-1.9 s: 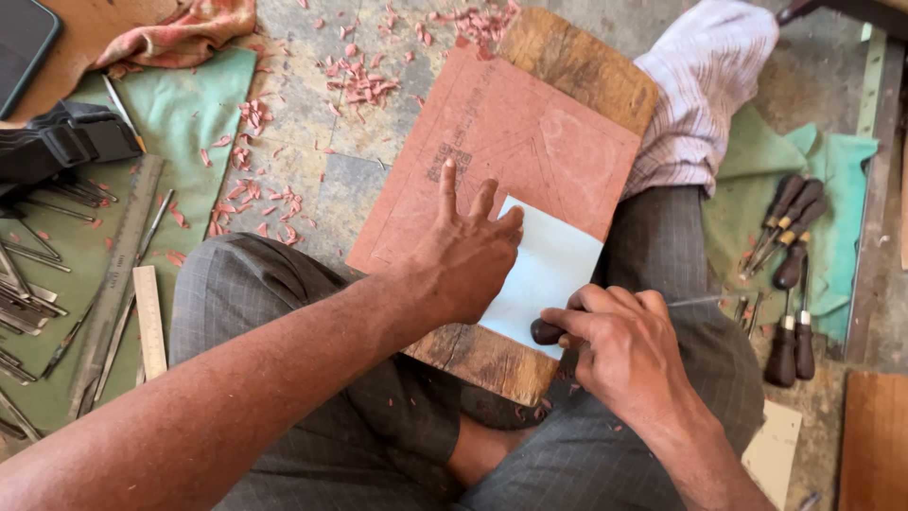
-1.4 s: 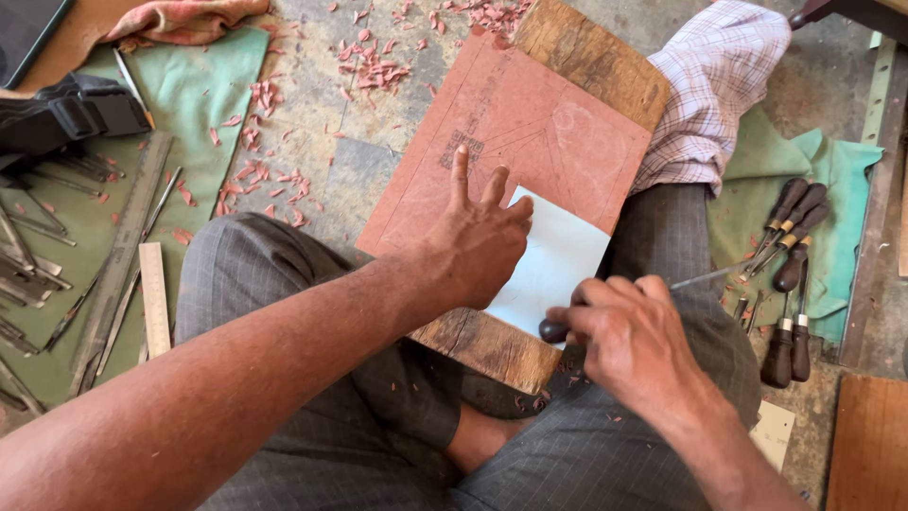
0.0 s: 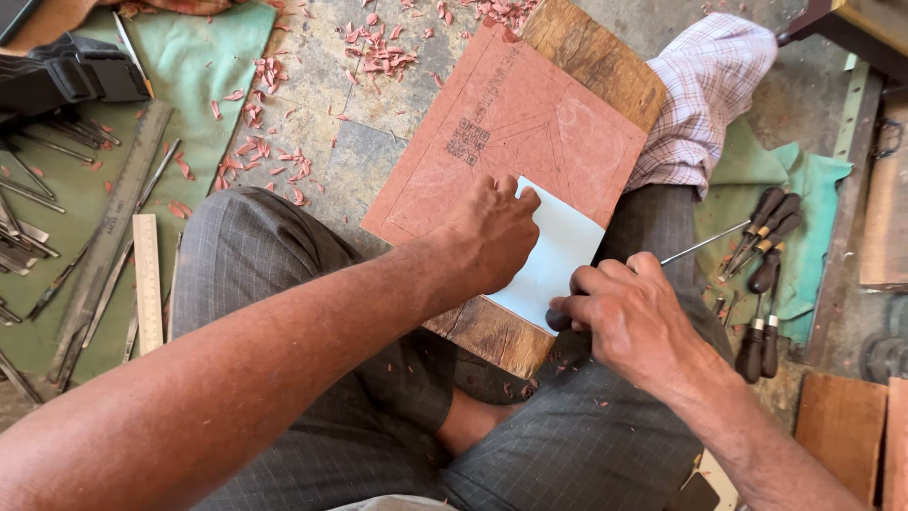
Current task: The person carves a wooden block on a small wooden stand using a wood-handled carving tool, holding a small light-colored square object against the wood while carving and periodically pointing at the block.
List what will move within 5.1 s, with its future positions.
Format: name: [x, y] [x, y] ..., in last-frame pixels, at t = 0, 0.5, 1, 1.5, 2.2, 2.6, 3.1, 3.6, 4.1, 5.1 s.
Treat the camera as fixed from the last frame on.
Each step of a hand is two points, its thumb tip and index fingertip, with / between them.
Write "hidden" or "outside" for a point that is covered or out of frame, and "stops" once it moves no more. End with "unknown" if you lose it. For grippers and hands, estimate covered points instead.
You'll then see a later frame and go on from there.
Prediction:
dark wood-handled carving tool: [562, 318] [559, 307] [572, 282] [566, 276] [564, 286] [570, 268] [580, 266] [576, 266] [575, 256] [554, 233]
left hand: [501, 253]/[497, 232] [535, 251]/[530, 227] [525, 260]/[525, 223] [522, 262]/[519, 228] [522, 263]/[522, 228] [519, 264]/[521, 240] [516, 266]/[512, 240] [510, 268]/[509, 240] [504, 263]/[511, 223] [516, 299]/[521, 190]
right hand: [583, 311]/[557, 311] [592, 312]/[554, 304] [590, 295]/[579, 268] [586, 291]/[569, 265] [584, 300]/[569, 277] [598, 281]/[574, 258] [600, 280]/[581, 253] [605, 278]/[578, 255] [599, 259]/[574, 246] [579, 239]/[551, 228]

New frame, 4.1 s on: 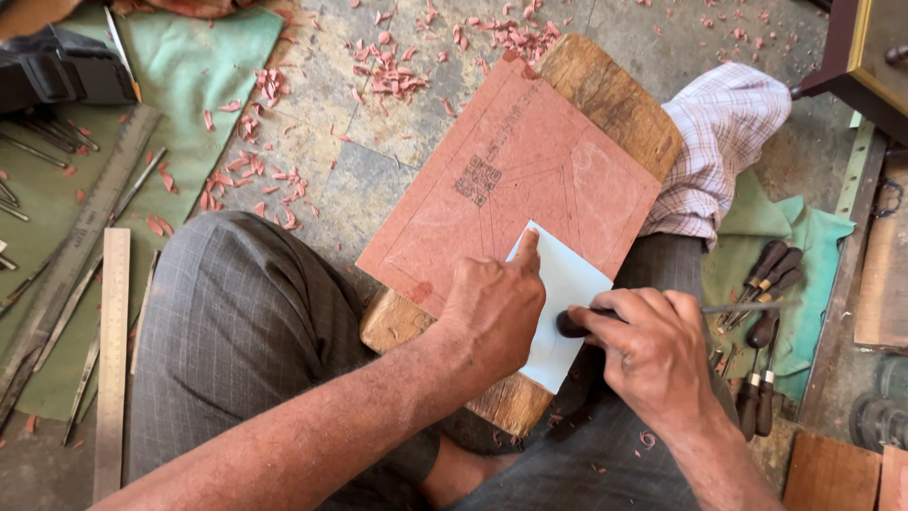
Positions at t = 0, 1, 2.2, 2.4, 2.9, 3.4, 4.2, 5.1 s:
dark wood-handled carving tool: [576, 324] [555, 296] [548, 298] [550, 303] [556, 307] [551, 298] [545, 286] [561, 315]
left hand: [499, 324]/[509, 279] [509, 364]/[523, 246] stops
right hand: [600, 329]/[576, 314] [581, 304]/[552, 291] [569, 308]/[548, 290] [572, 316]/[550, 295] [580, 320]/[556, 300] [570, 312]/[554, 292] [586, 291]/[548, 279] [573, 330]/[562, 302]

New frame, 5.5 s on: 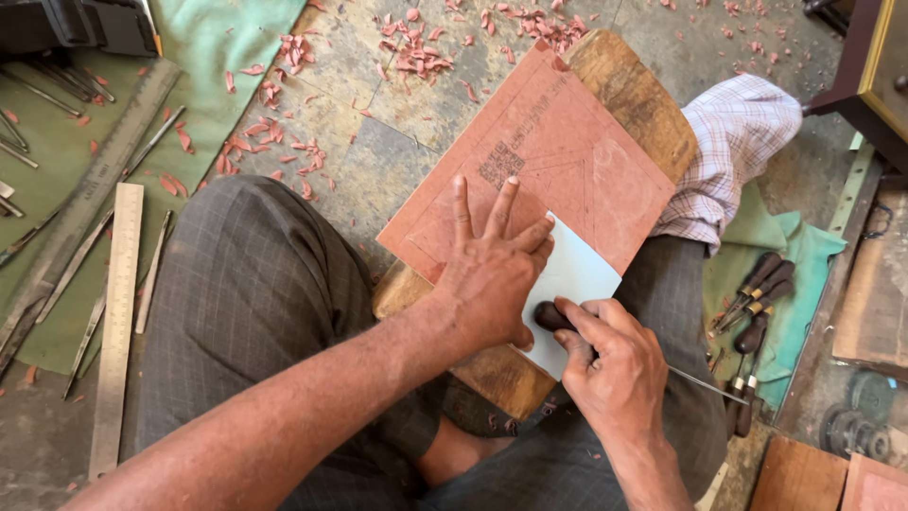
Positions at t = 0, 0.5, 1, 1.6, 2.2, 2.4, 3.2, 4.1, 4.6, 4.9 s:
dark wood-handled carving tool: [555, 318] [554, 335] [554, 313] [540, 304] [595, 315] [561, 314] [540, 312] [567, 320] [550, 318] [601, 303]
left hand: [516, 351]/[542, 238] [515, 354]/[542, 237] [520, 356]/[546, 241] [518, 354]/[547, 240] [522, 361]/[550, 243] stops
right hand: [567, 333]/[562, 302] [562, 355]/[559, 320] [567, 329]/[558, 302] [560, 319]/[545, 291] [586, 326]/[592, 293] [559, 324]/[565, 296] [545, 317]/[542, 299] [563, 330]/[575, 302] [561, 332]/[555, 308] [597, 310]/[604, 286]

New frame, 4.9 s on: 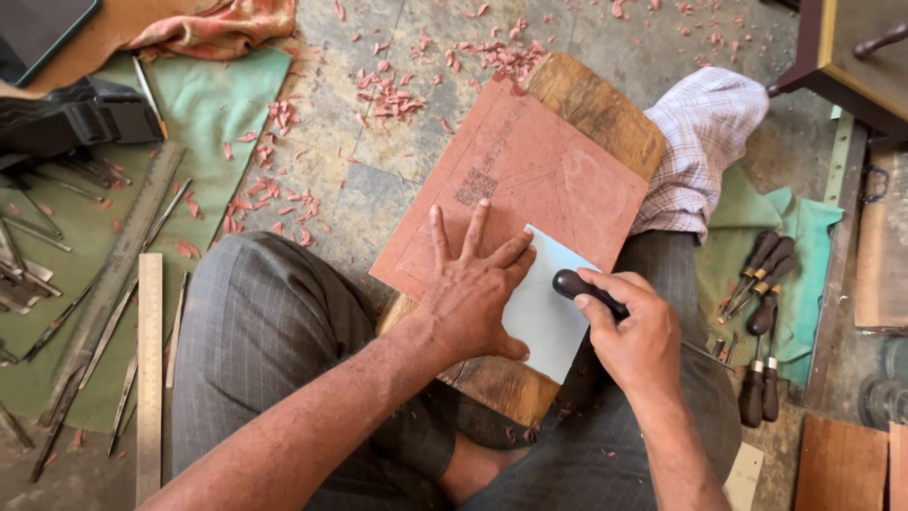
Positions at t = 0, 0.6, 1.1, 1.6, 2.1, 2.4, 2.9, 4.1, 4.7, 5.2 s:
dark wood-handled carving tool: [583, 291] [539, 311] [544, 330] [543, 327] [522, 311] [528, 322] [579, 327] [617, 310] [574, 320] [593, 313]
right hand: [580, 298]/[583, 274] [547, 322]/[538, 300] [551, 342]/[545, 317] [548, 337]/[541, 313] [538, 319]/[524, 301] [538, 330]/[526, 313] [576, 333]/[579, 307] [620, 322]/[616, 295] [591, 332]/[575, 313] [597, 333]/[608, 311]

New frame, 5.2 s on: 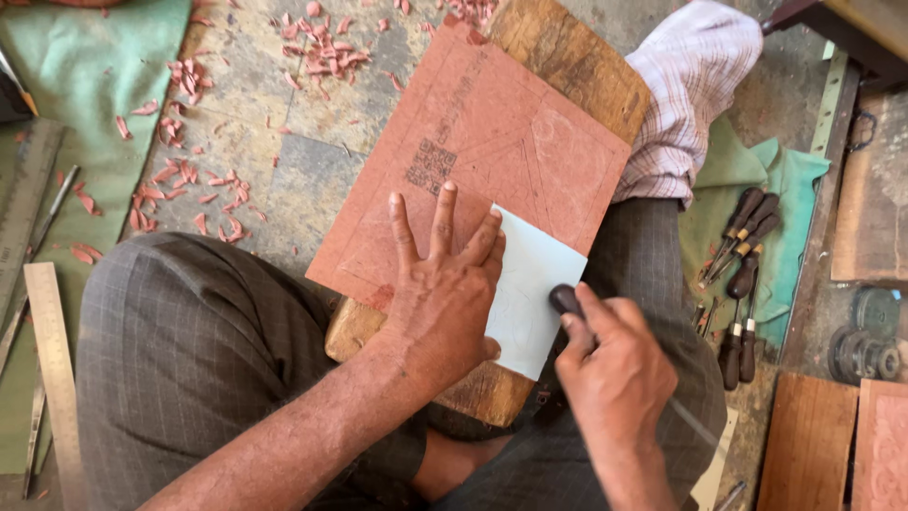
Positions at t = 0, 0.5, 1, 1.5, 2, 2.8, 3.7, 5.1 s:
dark wood-handled carving tool: [569, 302] [576, 303] [572, 309] [562, 287] [563, 289] [571, 282] [558, 288] [541, 285]
right hand: [575, 325]/[586, 299] [574, 322]/[588, 291] [571, 323]/[584, 293] [593, 296]/[561, 286] [598, 295]/[559, 286] [570, 295]/[585, 266] [554, 300]/[567, 276] [537, 295]/[550, 267]

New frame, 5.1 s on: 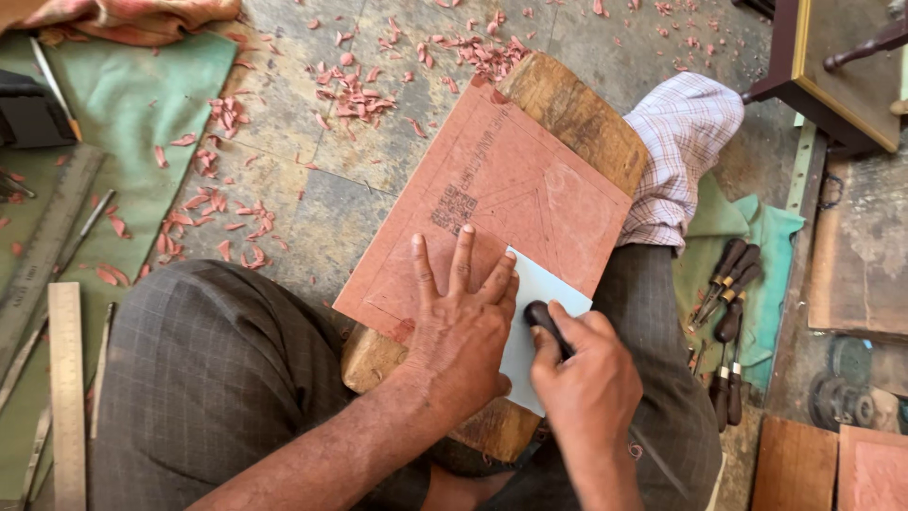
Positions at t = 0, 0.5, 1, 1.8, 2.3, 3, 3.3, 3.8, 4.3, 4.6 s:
dark wood-handled carving tool: [543, 321] [558, 300] [552, 306] [562, 301] [565, 318] [579, 315] [562, 319] [577, 308] [575, 307] [567, 307]
right hand: [539, 330]/[552, 304] [554, 311]/[568, 287] [553, 322]/[558, 293] [563, 321]/[562, 292] [563, 325]/[564, 301] [578, 324]/[586, 303] [565, 330]/[571, 304] [579, 318]/[588, 291] [575, 319]/[579, 293] [561, 321]/[568, 288]

